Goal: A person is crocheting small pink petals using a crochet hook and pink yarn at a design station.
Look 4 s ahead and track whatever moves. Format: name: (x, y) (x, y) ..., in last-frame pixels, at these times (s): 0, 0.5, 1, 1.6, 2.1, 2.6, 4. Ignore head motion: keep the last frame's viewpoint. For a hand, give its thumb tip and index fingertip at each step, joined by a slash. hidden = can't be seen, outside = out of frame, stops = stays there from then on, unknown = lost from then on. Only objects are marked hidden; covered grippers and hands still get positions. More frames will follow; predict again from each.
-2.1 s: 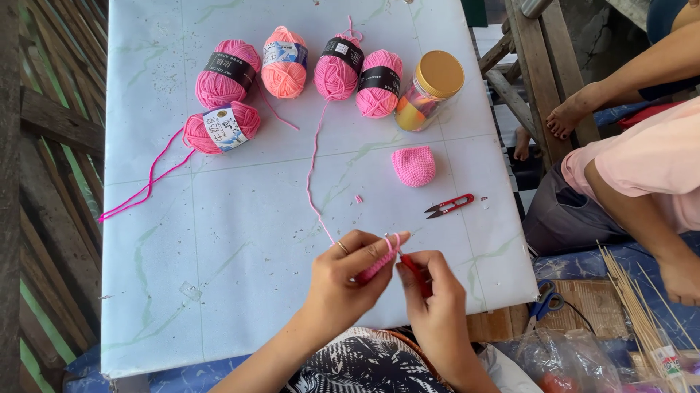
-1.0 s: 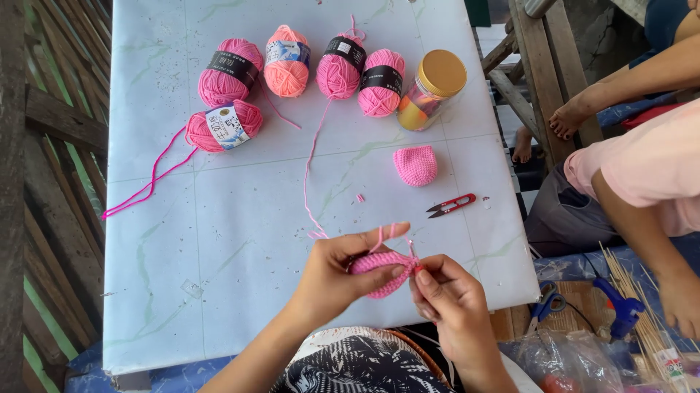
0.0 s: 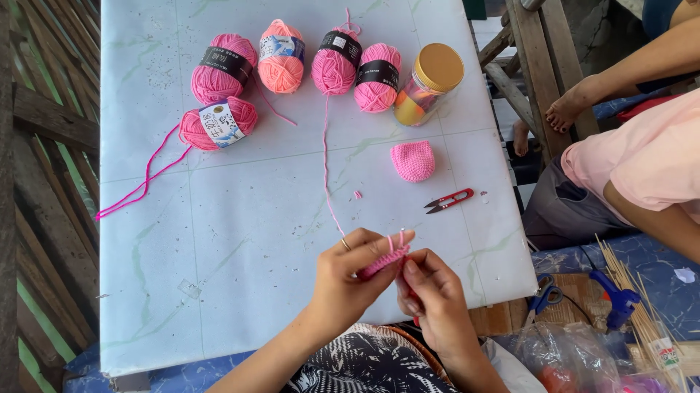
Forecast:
pink crochet petal in progress: (383, 262) (380, 265) (373, 257) (385, 260) (383, 268) (376, 262) (371, 249)
red-handled crochet hook: (410, 278) (418, 273) (427, 271) (415, 262) (420, 264) (431, 274) (429, 267)
left hand: (402, 260)/(406, 234) (392, 262)/(400, 252) (389, 251)/(390, 224) (394, 253)/(404, 245) (394, 260)/(395, 227) (393, 257)/(392, 231) (386, 243)/(383, 216)
right hand: (407, 264)/(401, 276) (415, 263)/(410, 272) (416, 273)/(415, 273) (405, 260)/(408, 264) (415, 266)/(413, 265) (421, 275)/(420, 274) (421, 265)/(422, 276)

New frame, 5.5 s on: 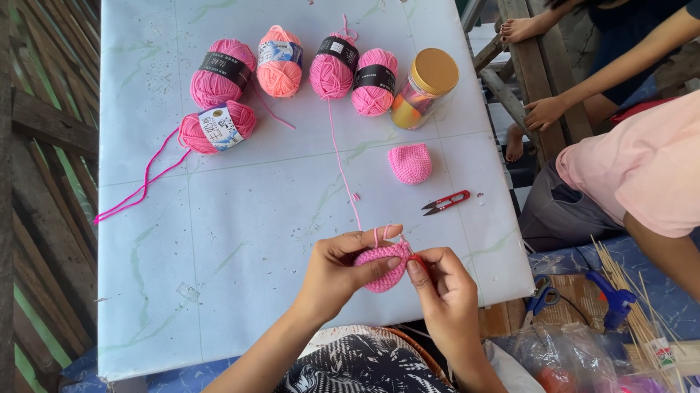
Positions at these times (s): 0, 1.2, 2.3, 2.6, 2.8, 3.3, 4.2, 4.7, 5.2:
pink crochet petal in progress: (382, 267) (364, 275) (332, 266) (330, 266) (333, 265) (337, 270) (353, 257) (359, 263) (358, 263)
red-handled crochet hook: (418, 262) (400, 268) (369, 254) (367, 252) (370, 252) (376, 257) (394, 255) (397, 255) (408, 263)
left hand: (395, 264)/(396, 234) (379, 288)/(394, 233) (365, 260)/(361, 244) (361, 258)/(355, 241) (365, 262)/(358, 242) (366, 267)/(363, 245) (368, 253)/(364, 208) (379, 266)/(380, 225) (367, 253)/(364, 217)
right hand: (411, 264)/(411, 265) (388, 272)/(388, 273) unknown

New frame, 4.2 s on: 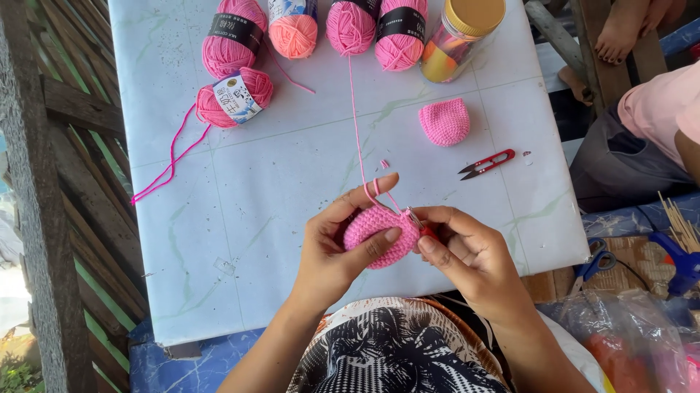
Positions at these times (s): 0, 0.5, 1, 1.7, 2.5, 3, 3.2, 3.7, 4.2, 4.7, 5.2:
pink crochet petal in progress: (381, 237) (388, 242) (387, 242) (383, 229) (384, 243) (389, 250) (392, 250) (397, 242) (395, 250) (401, 255) (402, 253)
red-handled crochet hook: (427, 231) (430, 232) (443, 241) (445, 241) (447, 242) (445, 244) (444, 243) (443, 241) (442, 239) (449, 242) (452, 243)
left hand: (397, 232)/(391, 181) (410, 244)/(409, 200) (397, 231)/(392, 190) (394, 221)/(393, 196) (396, 230)/(392, 214) (400, 234)/(392, 184) (398, 235)/(394, 197) (393, 227)/(400, 204) (405, 236)/(403, 192) (405, 242)/(413, 206) (407, 237)/(413, 217)
right hand: (422, 242)/(410, 216) (429, 243)/(411, 205) (443, 241)/(421, 224) (427, 233)/(410, 219) (441, 245)/(426, 226) (445, 238)/(419, 224) (454, 235)/(419, 223) (427, 237)/(415, 228) (436, 239)/(442, 225) (441, 244)/(422, 219) (446, 238)/(427, 234)

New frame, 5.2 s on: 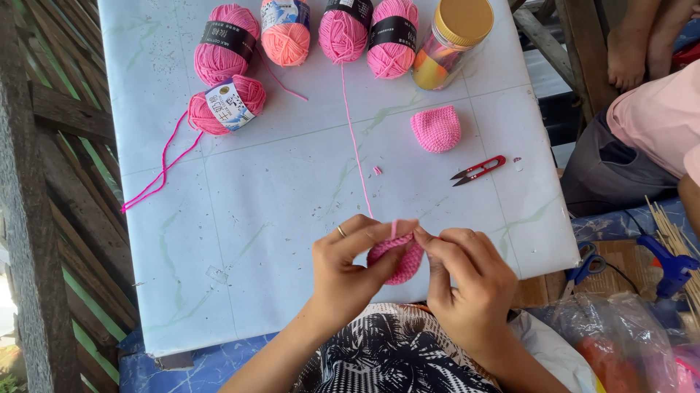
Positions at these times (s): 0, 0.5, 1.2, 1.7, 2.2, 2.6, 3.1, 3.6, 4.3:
red-handled crochet hook: (445, 248) (448, 248) (441, 255) (442, 254) (449, 244) (443, 246) (437, 248) (446, 253) (454, 263)
left hand: (400, 243)/(406, 223) (402, 241)/(410, 227) (413, 256)/(421, 225) (397, 251)/(402, 204) (399, 242)/(399, 204) (405, 242)/(407, 214) (407, 246)/(416, 217) (410, 250)/(410, 213) (410, 248)/(412, 224)
right hand: (439, 243)/(420, 240) (428, 245)/(418, 236) (419, 256)/(419, 251) (420, 254)/(421, 249) (449, 238)/(416, 230) (422, 244)/(421, 242) (430, 246)/(434, 238) (439, 253)/(428, 228) (432, 248)/(425, 243)

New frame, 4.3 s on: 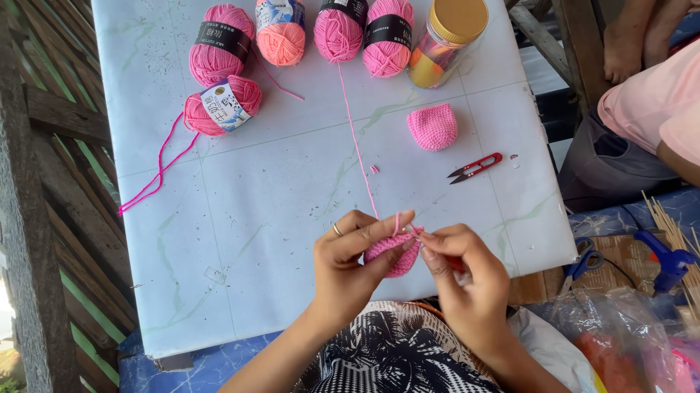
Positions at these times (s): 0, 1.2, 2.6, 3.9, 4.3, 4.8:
red-handled crochet hook: (451, 260) (445, 248) (442, 241) hidden (431, 238) (458, 249)
left hand: (407, 245)/(408, 221) (400, 249)/(404, 206) (401, 242)/(394, 183) (407, 236)/(408, 204) (404, 243)/(424, 222) (403, 232)/(402, 204)
right hand: (429, 245)/(422, 240) (436, 245)/(431, 230) (430, 246)/(414, 218) (429, 240)/(425, 237) (430, 240)/(424, 227) (447, 248)/(438, 233)

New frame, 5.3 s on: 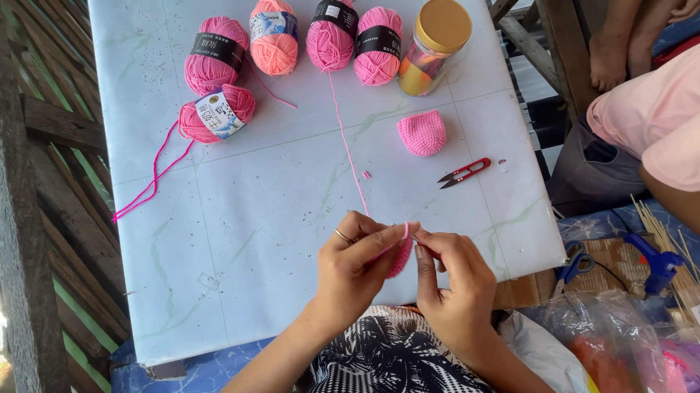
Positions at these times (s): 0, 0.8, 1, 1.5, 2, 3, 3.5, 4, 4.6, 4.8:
pink crochet petal in progress: (397, 255) (391, 255) (383, 256) (390, 265) (382, 265) (388, 259) (383, 254) (378, 255) (381, 252) (365, 243)
red-handled crochet hook: (433, 251) (414, 248) (423, 247) (428, 260) (425, 260) (430, 257) (425, 249) (433, 250) (411, 269) (422, 241)
left hand: (399, 241)/(405, 222) (390, 248)/(406, 232) (396, 250)/(395, 216) (402, 257)/(406, 223) (400, 259)/(402, 217) (398, 262)/(397, 218) (396, 245)/(389, 208) (389, 242)/(382, 198) (393, 243)/(388, 210) (376, 237)/(370, 199)
right hand: (423, 248)/(420, 236) (412, 249)/(410, 226) (418, 249)/(428, 222) (410, 259)/(403, 242) (408, 260)/(409, 260) (403, 261)/(418, 270) (405, 253)/(412, 259) (428, 246)/(408, 228) (406, 245)/(411, 234) (413, 244)/(415, 212)

